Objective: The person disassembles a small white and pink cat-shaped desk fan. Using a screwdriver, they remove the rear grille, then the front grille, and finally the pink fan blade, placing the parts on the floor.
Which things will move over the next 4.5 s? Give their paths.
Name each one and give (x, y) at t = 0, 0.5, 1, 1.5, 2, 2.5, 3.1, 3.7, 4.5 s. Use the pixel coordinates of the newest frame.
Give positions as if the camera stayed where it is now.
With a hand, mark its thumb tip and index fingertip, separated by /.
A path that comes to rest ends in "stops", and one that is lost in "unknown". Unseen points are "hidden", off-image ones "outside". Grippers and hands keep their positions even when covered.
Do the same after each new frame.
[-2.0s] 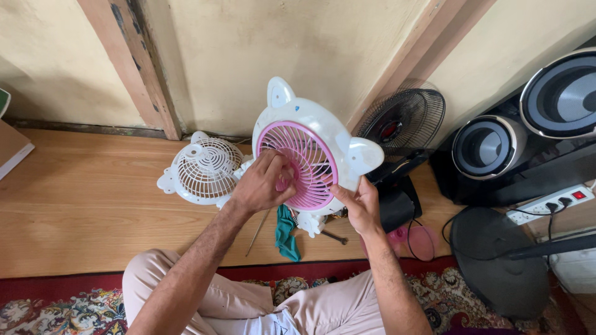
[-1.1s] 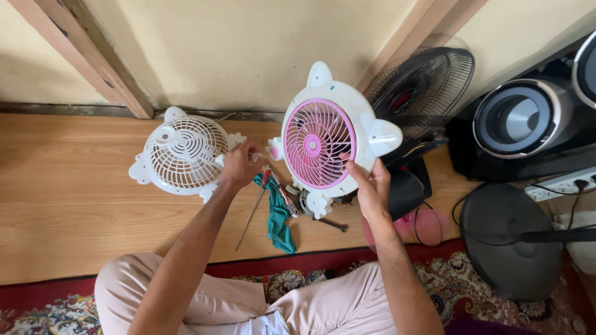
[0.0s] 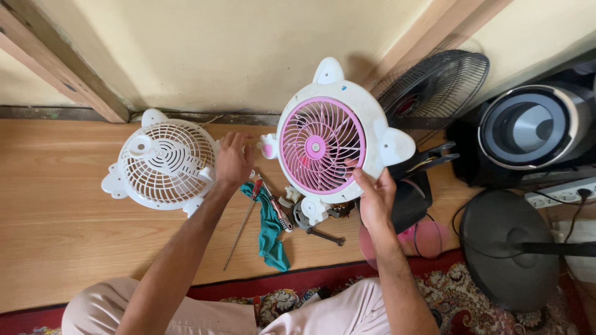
white cat-shaped fan frame: (328, 142) (324, 149) (314, 152) (325, 151) (337, 147) (352, 149) (366, 138) (372, 120) (372, 118)
pink round fan grille: (319, 146) (312, 153) (298, 160) (280, 150) (230, 128) (247, 141) (278, 126) (286, 120) (284, 106)
left hand: (249, 146)/(251, 136) (329, 211)/(297, 142) (340, 225)/(278, 147) (278, 206)/(261, 159) (221, 168)/(207, 137) (229, 132)/(225, 127) (263, 121)/(263, 126) (274, 119)/(271, 117) (276, 99)/(260, 75)
right hand: (356, 171)/(361, 156) (363, 183)/(358, 169) (354, 195)/(345, 175) (365, 190)/(355, 168) (381, 177)/(375, 158) (389, 171)/(382, 160) (399, 160)/(395, 150) (408, 140)/(403, 132) (412, 139)/(408, 130)

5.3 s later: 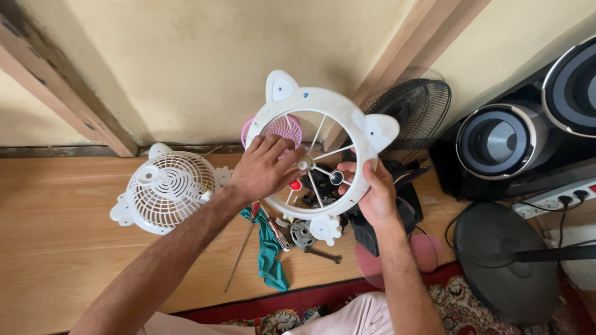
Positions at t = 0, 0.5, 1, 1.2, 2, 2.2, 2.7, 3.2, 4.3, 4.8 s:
white cat-shaped fan frame: (309, 155) (278, 175) (274, 192) (278, 194) (315, 202) (325, 194) (328, 174) (338, 181) stops
left hand: (302, 171)/(301, 149) (273, 192)/(272, 170) (267, 192)/(263, 177) (270, 192)/(267, 178) (278, 183)/(294, 185) (268, 154)/(278, 152) (331, 220)/(327, 200) (386, 210)/(396, 184) (379, 208)/(374, 194) (375, 210)/(368, 193)
right hand: (369, 163)/(355, 149) (345, 169)/(330, 153) (309, 192)/(329, 151) (306, 189)/(347, 152) (372, 200)/(379, 174) (381, 194)/(390, 176) (380, 199)/(385, 180) (389, 204)/(398, 189) (376, 206)/(395, 206) (373, 210)/(397, 202)

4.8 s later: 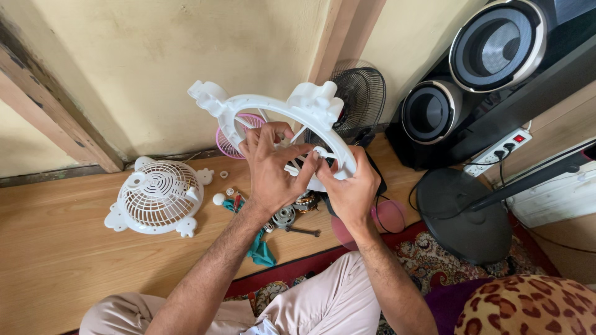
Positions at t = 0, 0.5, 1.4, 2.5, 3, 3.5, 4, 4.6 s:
white cat-shaped fan frame: (286, 142) (283, 142) (275, 145) (282, 158) (282, 154) (279, 154) (279, 150) (279, 148)
left hand: (317, 158)/(310, 147) (313, 160)/(309, 147) (305, 160)/(300, 147) (265, 149)/(264, 133) (266, 146)/(265, 128) (262, 146)/(262, 131) (266, 145)/(261, 128) (270, 138)/(265, 122)

